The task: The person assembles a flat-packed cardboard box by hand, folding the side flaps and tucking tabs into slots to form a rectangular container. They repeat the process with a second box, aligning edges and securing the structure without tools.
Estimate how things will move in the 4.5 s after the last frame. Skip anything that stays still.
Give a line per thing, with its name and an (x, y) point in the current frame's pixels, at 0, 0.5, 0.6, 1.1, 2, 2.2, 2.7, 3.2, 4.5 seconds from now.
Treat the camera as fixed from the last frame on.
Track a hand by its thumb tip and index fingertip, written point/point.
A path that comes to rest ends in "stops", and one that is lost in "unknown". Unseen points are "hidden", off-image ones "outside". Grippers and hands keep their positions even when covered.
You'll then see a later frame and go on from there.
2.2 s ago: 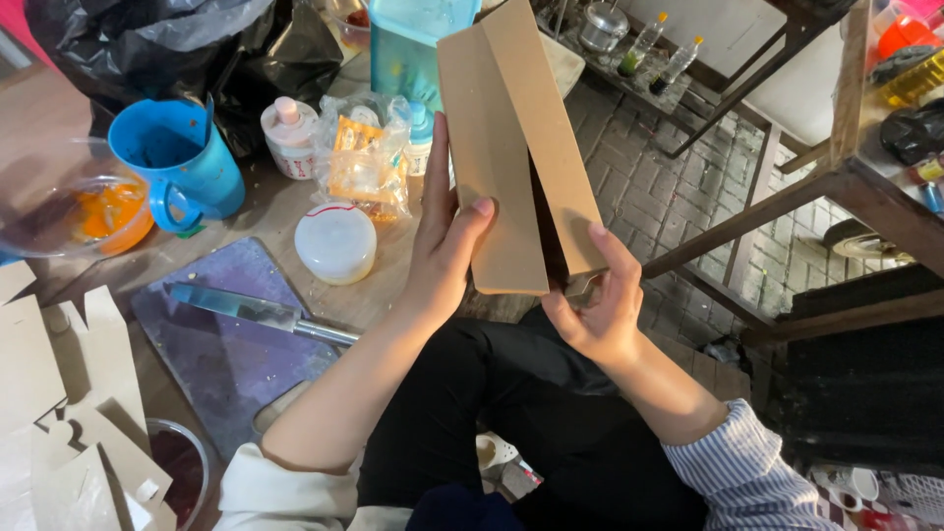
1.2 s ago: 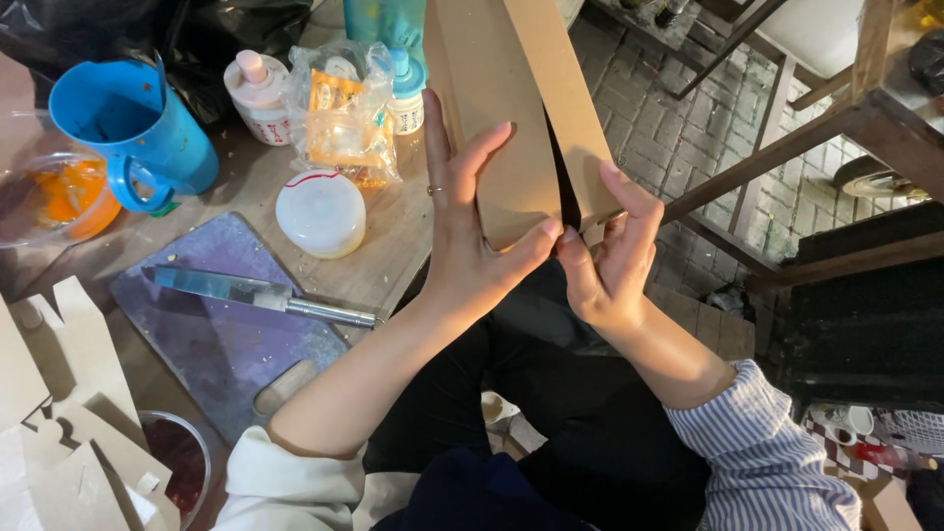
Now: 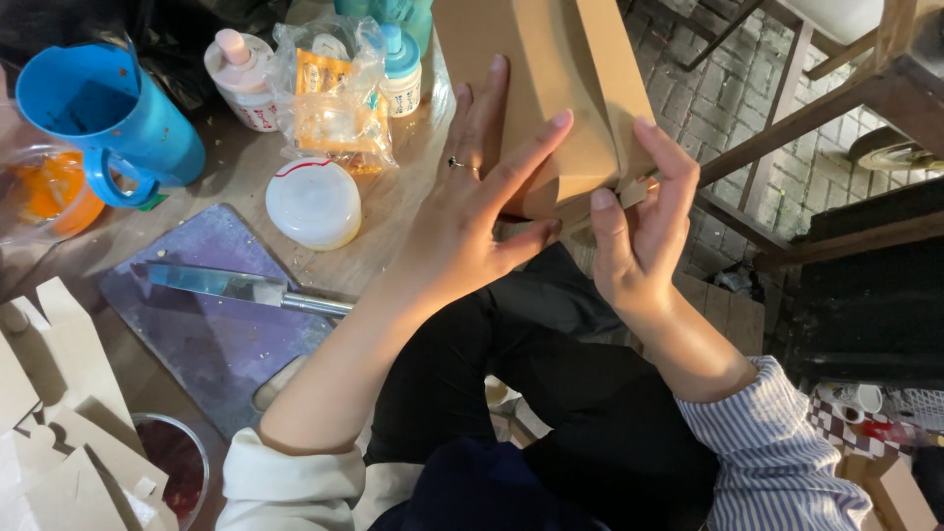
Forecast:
brown cardboard box: (543, 100) (537, 104) (536, 104) (552, 100) (514, 97) (511, 96) (534, 75) (527, 171) (525, 178)
left hand: (563, 217)/(562, 122) (547, 209)/(552, 131) (543, 192)/(549, 133) (547, 204)/(508, 118) (562, 209)/(554, 160) (574, 213)/(563, 166) (565, 213)/(599, 182) (425, 255)/outside (544, 223)/(553, 235)
right hand: (607, 196)/(642, 130) (595, 200)/(627, 134) (589, 205)/(625, 140) (586, 212)/(619, 140) (605, 195)/(610, 145) (608, 196)/(611, 150) (572, 218)/(611, 136) (630, 227)/(671, 144) (646, 150)/(618, 132)

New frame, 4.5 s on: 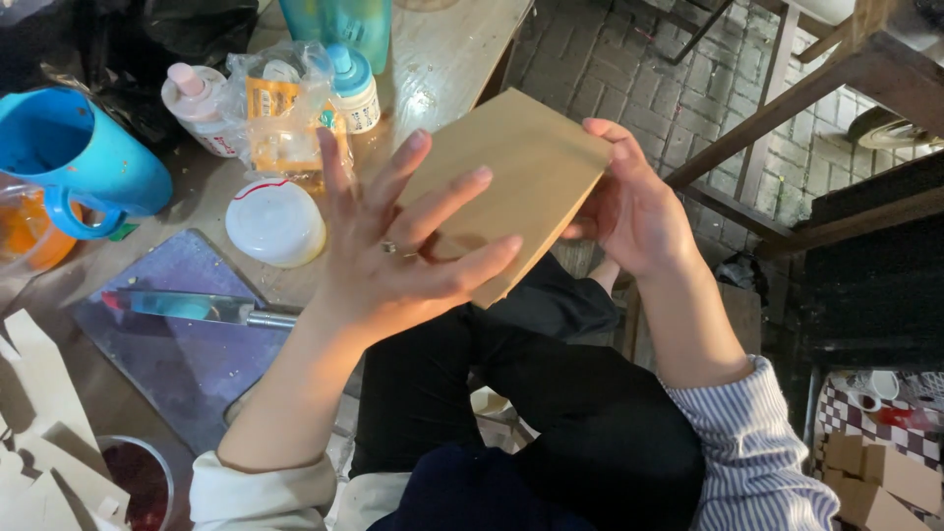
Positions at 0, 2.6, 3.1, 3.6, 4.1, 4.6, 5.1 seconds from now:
brown cardboard box: (504, 184) (775, 431) stops
brown cardboard box blank with flaps: hidden outside outside outside (477, 337) (484, 314) (452, 371)
left hand: (512, 228)/(517, 240) outside outside outside (319, 247)/(330, 182) (529, 311)/(503, 230) (493, 373)/(487, 309)

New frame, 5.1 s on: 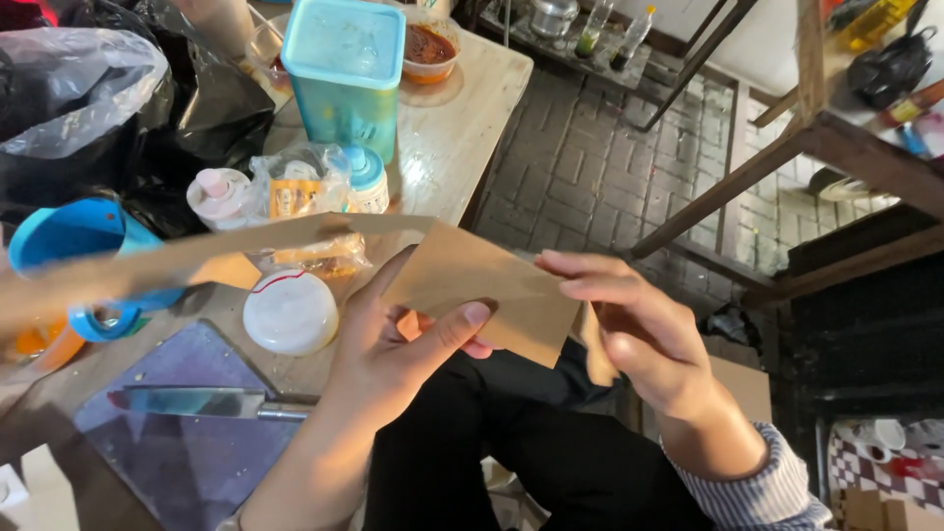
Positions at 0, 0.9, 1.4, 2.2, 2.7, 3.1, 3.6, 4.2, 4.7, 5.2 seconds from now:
brown cardboard box blank with flaps: (450, 280) (462, 260) (467, 255) (472, 245) (494, 218) (538, 229) (527, 248) (526, 250) (509, 234) (481, 188)
left hand: (482, 311)/(475, 271) (513, 309)/(510, 297) (509, 312)/(477, 312) (515, 311)/(475, 311) (517, 292)/(528, 275) (516, 289)/(528, 272) (518, 295)/(525, 295) (509, 289)/(505, 299) (538, 297)/(523, 282) (426, 257)/(429, 261)
right hand: (614, 336)/(566, 290) (563, 287)/(585, 289) (594, 290)/(595, 282) (569, 287)/(572, 291) (539, 307)/(582, 246) (581, 270)/(585, 242) (563, 292)/(548, 295) (556, 302)/(538, 283) (533, 309)/(558, 289) (640, 232)/(736, 175)

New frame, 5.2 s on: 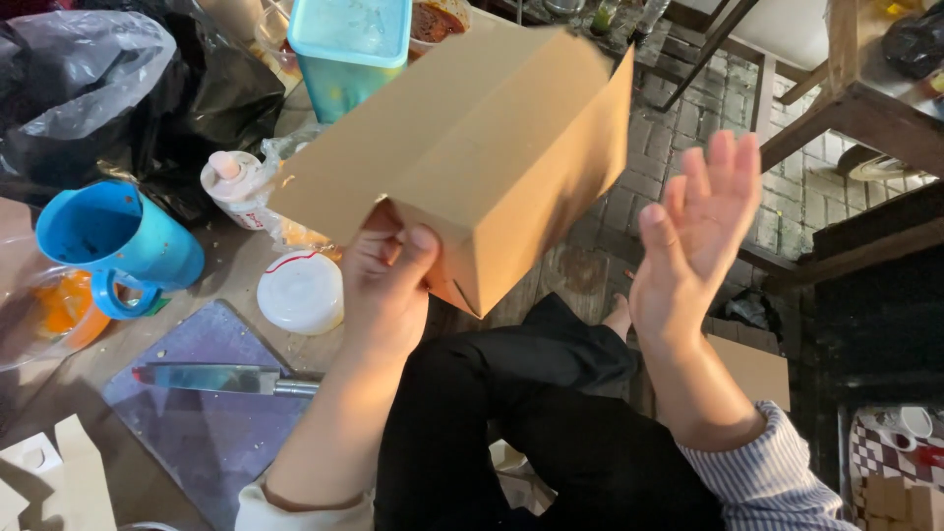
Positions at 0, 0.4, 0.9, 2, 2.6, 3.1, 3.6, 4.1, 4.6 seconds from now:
brown cardboard box blank with flaps: (479, 162) (516, 169) (590, 198) (556, 344) (542, 329) (548, 322) (551, 306) (563, 279) (527, 231)
left hand: (423, 235)/(428, 241) (402, 224)/(410, 196) (495, 255)/(490, 204) (585, 306)/(590, 323) (553, 279)/(544, 291) (544, 286)/(538, 301) (543, 281)/(533, 281) (528, 254)/(522, 238) (494, 239)/(484, 205)
right hand: (649, 207)/(753, 143) (689, 170)/(636, 143) (595, 252)/(642, 238) (600, 302)/(569, 277) (596, 283)/(575, 289) (614, 268)/(584, 278) (607, 290)/(572, 274) (583, 272)/(625, 220) (535, 304)/(571, 228)

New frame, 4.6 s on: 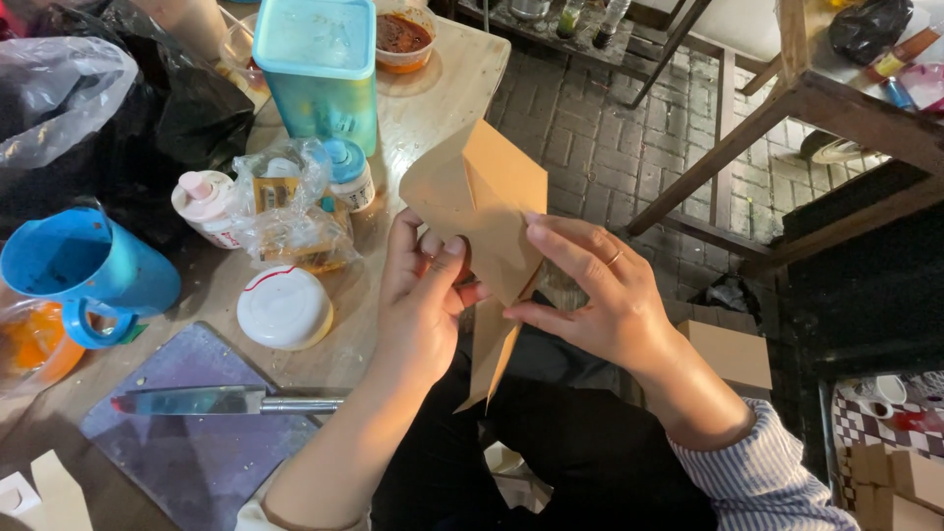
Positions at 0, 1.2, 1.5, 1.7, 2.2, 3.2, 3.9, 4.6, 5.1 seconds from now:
brown cardboard box blank with flaps: (491, 229) (494, 217) (488, 249) (486, 235) (514, 210) (490, 295) (512, 260) (491, 252) (525, 229)
left hand: (459, 238)/(448, 206) (503, 256)/(489, 204) (498, 263)/(474, 198) (495, 260)/(475, 200) (502, 268)/(493, 253) (365, 374)/(467, 408) (413, 281)/(434, 227) (396, 193)/(382, 157) (484, 264)/(483, 200)
right hand: (505, 300)/(531, 222) (526, 280)/(557, 272) (539, 269)/(570, 268) (529, 274)/(560, 254) (530, 277)/(563, 271) (592, 198)/(562, 196) (571, 201)/(587, 174) (614, 194)/(620, 180) (592, 229)/(594, 228)

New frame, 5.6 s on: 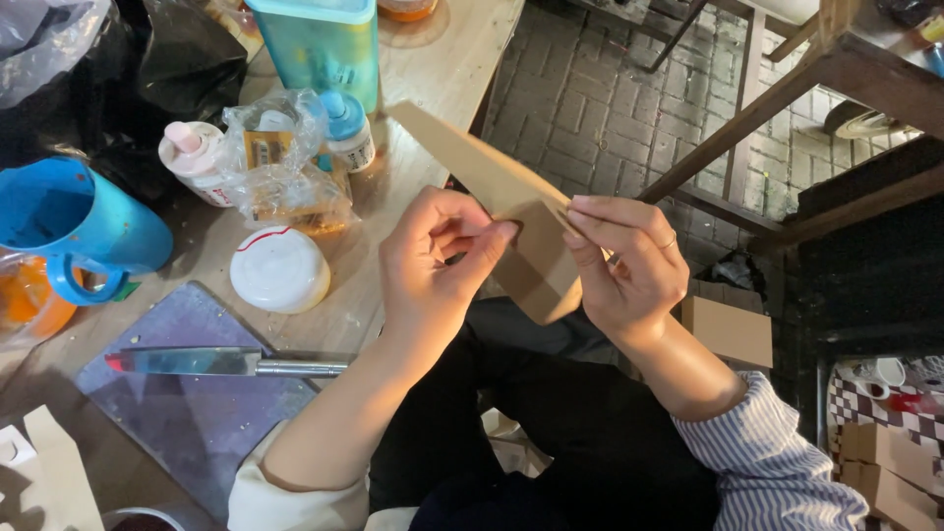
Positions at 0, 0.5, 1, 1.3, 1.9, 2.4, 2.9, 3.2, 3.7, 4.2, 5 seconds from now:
brown cardboard box blank with flaps: (519, 218) (492, 259) (470, 257) (464, 253) (467, 254) (459, 251) (462, 249) (481, 217) (491, 185) (515, 176) (518, 218)
left hand: (508, 227)/(485, 224) (520, 228)/(509, 225) (523, 234)/(521, 238) (519, 225)/(517, 228) (520, 225)/(516, 231) (516, 228)/(509, 226) (510, 226)/(504, 231) (497, 221)/(488, 204) (492, 213)/(485, 222) (488, 210)/(487, 218) (393, 135)/(389, 133)
right hand: (562, 219)/(570, 217) (585, 216)/(569, 239) (564, 219)/(545, 235) (556, 220)/(539, 233) (557, 220)/(540, 233) (536, 227)/(526, 232) (518, 253)/(527, 222) (484, 280)/(493, 226) (489, 252)/(517, 194) (505, 239)/(504, 201) (629, 202)/(668, 130)

